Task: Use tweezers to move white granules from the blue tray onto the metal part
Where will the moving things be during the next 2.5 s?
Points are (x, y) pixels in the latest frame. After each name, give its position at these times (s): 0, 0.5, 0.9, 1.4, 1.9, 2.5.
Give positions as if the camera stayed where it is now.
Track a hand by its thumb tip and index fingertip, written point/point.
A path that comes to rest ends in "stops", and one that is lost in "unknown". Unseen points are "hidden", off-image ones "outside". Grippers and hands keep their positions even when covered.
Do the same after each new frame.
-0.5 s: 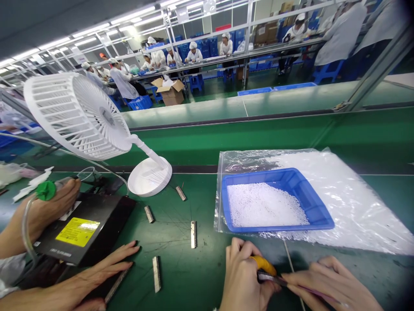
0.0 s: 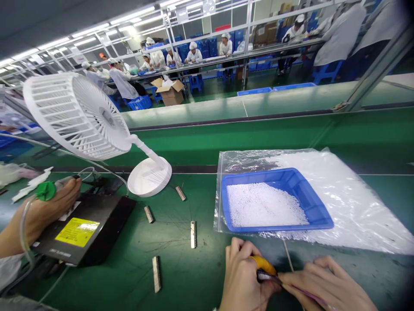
purple tweezers: hidden hidden (274, 196) (261, 192) stops
left hand: (282, 286)/(271, 275) (280, 287)/(270, 275) (278, 300)/(273, 275) (281, 300)/(269, 277) stops

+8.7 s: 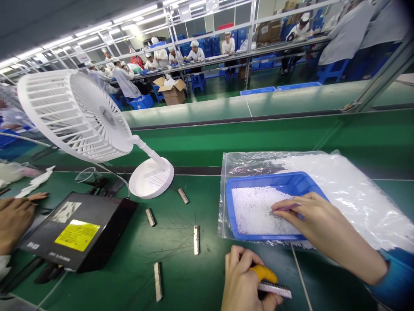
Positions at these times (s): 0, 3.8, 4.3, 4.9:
purple tweezers: (289, 207) hidden hidden (308, 212)
left hand: (279, 306)/(271, 282) (283, 307)/(274, 291) (284, 305)/(274, 290) (283, 297)/(273, 276)

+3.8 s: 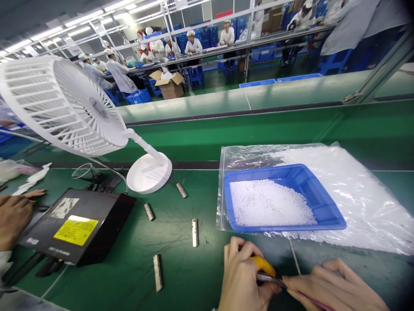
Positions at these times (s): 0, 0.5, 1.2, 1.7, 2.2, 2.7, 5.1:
purple tweezers: hidden hidden (306, 204) (301, 199) (298, 198) (299, 197) hidden
left hand: (279, 294)/(271, 279) (280, 293)/(271, 279) (279, 285)/(270, 266) (274, 282)/(266, 265) (280, 283)/(267, 266) (279, 284)/(267, 266) (279, 288)/(275, 275)

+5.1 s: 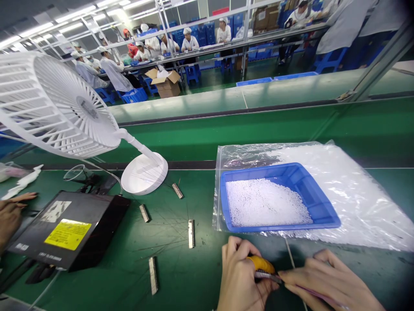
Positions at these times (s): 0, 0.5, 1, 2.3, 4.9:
left hand: (275, 287)/(271, 275) (272, 284)/(269, 274) (267, 287)/(259, 266) (273, 281)/(261, 271) (275, 287)/(266, 272)

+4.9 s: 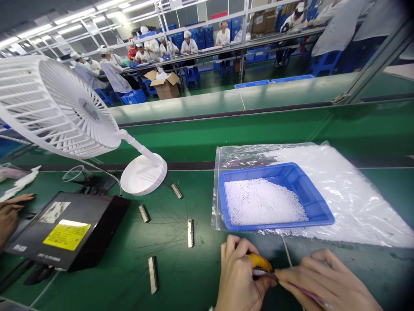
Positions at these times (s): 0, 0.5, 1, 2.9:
left hand: (272, 285)/(264, 270) (275, 286)/(267, 269) (265, 281)/(258, 261) (270, 280)/(266, 270)

